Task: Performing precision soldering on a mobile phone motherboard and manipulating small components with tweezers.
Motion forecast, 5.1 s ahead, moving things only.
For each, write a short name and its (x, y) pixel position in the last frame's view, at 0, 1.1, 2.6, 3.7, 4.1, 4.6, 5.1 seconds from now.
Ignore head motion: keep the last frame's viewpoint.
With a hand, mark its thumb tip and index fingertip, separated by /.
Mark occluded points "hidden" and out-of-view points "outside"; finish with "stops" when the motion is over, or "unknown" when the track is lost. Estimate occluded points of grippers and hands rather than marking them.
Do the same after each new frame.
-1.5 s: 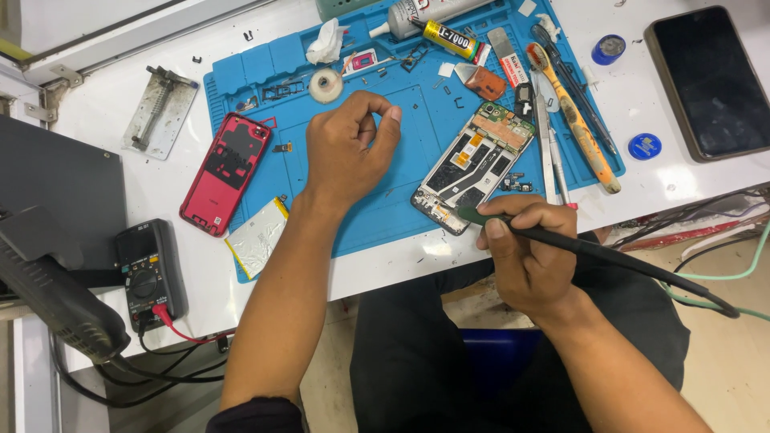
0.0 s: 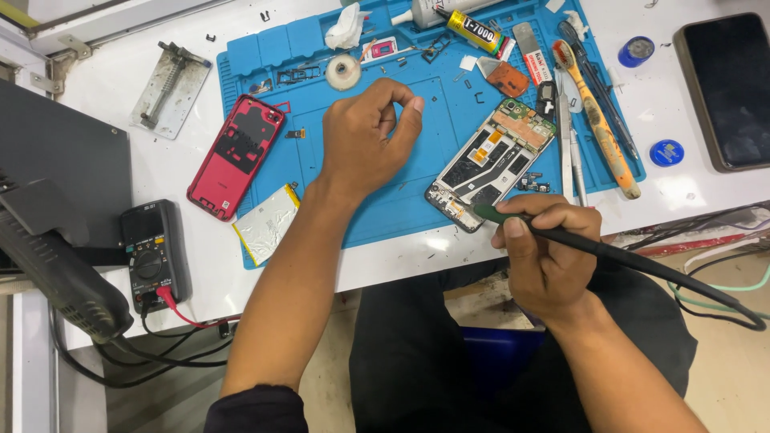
green and black soldering iron: (559, 235) (569, 244) (546, 229) (543, 232) (544, 234) (542, 233) (549, 237)
right hand: (517, 225)/(542, 222) (529, 232)/(552, 229) (497, 223)/(519, 217) (494, 222)/(515, 218) (497, 223)/(517, 221) (495, 223)/(515, 219) (503, 220)/(520, 222)

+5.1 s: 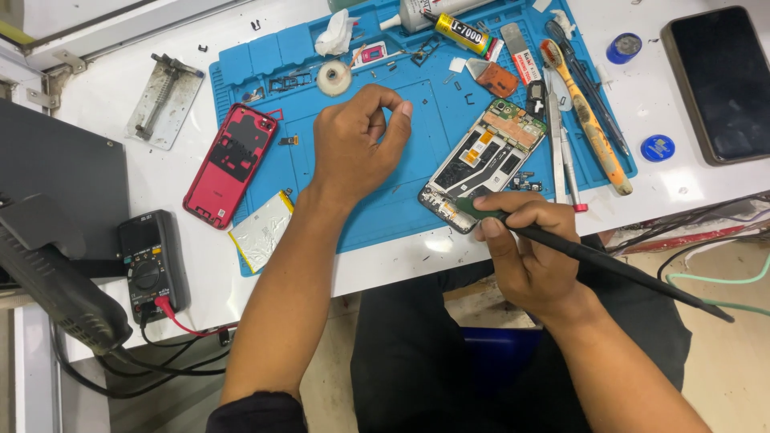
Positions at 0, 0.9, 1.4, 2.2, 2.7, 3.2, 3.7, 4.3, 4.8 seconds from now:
green and black soldering iron: (540, 236) (598, 285) (654, 359) (664, 382) (646, 367) (578, 322) (576, 317) (601, 336) (616, 348)
left hand: (405, 103)/(402, 116) (415, 109)/(407, 121) (412, 110)/(404, 120) (412, 113)/(405, 123) (411, 114)/(403, 125) (409, 116)/(402, 126) (416, 125)/(408, 134) (429, 132)/(424, 141) (443, 145)/(426, 129)
right hand: (494, 219)/(511, 221) (577, 284)/(603, 292) (662, 352)/(715, 368) (655, 373)/(707, 406) (645, 361)/(697, 392) (565, 320)/(591, 319) (560, 315)/(586, 312) (589, 332)/(610, 335) (602, 341)/(613, 340)

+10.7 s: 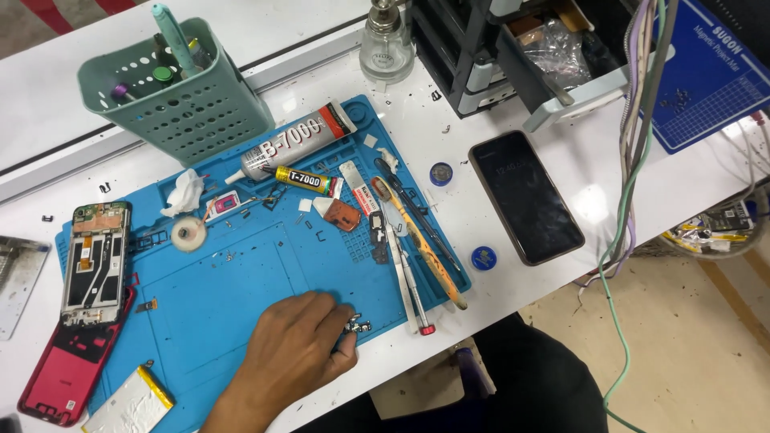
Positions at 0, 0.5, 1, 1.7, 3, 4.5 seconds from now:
small circuit board: (355, 326) (355, 322) (339, 293) (323, 313) stops
left hand: (351, 333)/(348, 316) (355, 327)/(345, 313) (342, 299)/(334, 286) (322, 318)/(318, 303) (323, 315)/(315, 296) (310, 313)/(317, 297)

